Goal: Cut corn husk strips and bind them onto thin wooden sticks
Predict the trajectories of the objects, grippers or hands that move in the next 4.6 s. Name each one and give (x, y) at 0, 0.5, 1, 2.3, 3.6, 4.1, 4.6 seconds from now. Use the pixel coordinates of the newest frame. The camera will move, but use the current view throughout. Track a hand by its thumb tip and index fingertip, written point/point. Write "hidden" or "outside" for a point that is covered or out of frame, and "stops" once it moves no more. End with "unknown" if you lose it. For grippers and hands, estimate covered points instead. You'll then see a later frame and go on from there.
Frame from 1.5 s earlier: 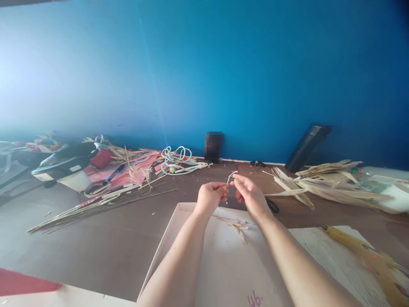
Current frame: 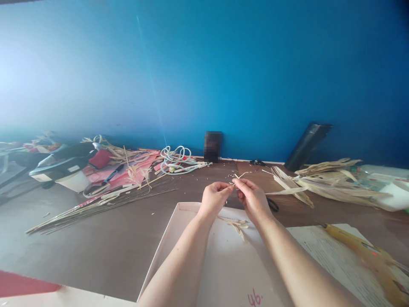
left hand: (235, 186)/(232, 190) (232, 183)/(231, 186) (230, 184)/(231, 188) (232, 187)/(235, 184) (230, 185)/(233, 187) (221, 182)/(222, 180) (232, 190)/(232, 187)

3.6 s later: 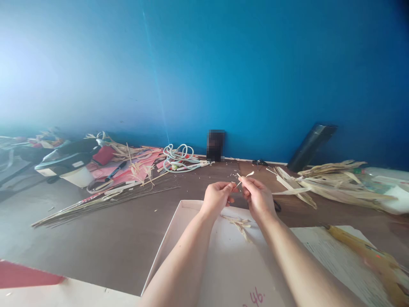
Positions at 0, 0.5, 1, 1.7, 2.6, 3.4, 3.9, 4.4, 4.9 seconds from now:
left hand: (233, 184)/(236, 186) (224, 181)/(225, 178) (235, 189)/(235, 185) (233, 189)/(232, 188) (233, 189)/(233, 190) (239, 189)/(237, 184) (233, 189)/(234, 191) (234, 190)/(235, 191) (227, 186)/(229, 187)
right hand: (243, 177)/(240, 178) (247, 176)/(244, 176) (239, 179)/(236, 179) (238, 180)/(236, 181) (239, 179)/(238, 180) (242, 177)/(240, 178) (243, 177)/(241, 177) (242, 177)/(241, 178) (254, 174)/(259, 166)

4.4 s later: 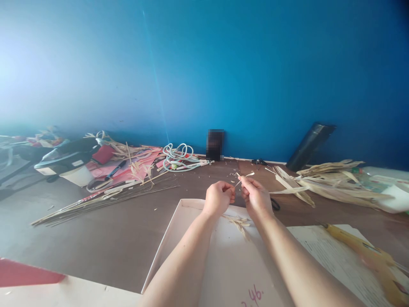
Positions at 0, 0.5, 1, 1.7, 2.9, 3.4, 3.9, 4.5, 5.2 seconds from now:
left hand: (234, 189)/(235, 190) (227, 185)/(229, 186) (226, 185)/(229, 186) (236, 189)/(234, 186) (226, 183)/(229, 184) (234, 187)/(235, 186) (229, 186)/(230, 180) (229, 183)/(230, 181) (235, 188)/(238, 188)
right hand: (242, 176)/(241, 177) (253, 173)/(259, 165) (234, 186)/(231, 183) (242, 177)/(242, 177) stops

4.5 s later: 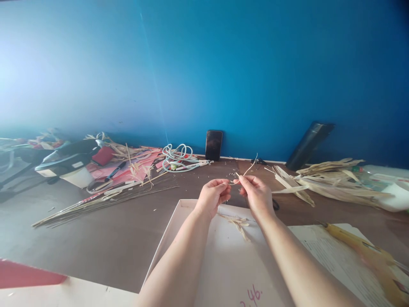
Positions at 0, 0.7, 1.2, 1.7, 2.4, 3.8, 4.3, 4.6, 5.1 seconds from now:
left hand: (227, 183)/(228, 181) (233, 188)/(236, 188) (238, 189)/(237, 190) (231, 190)/(233, 192) (230, 188)/(233, 190) (237, 192)/(233, 189) (236, 187)/(235, 190) (235, 188)/(235, 189) (231, 186)/(231, 188)

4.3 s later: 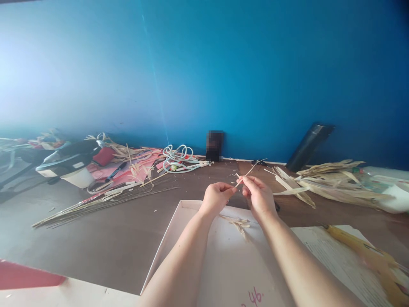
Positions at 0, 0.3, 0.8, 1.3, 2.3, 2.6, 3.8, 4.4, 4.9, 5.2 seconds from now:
left hand: (237, 188)/(235, 191) (236, 189)/(236, 190) (231, 188)/(231, 190) (225, 201)/(227, 202) (218, 196)/(219, 198) (226, 188)/(226, 189) (233, 188)/(233, 190) stops

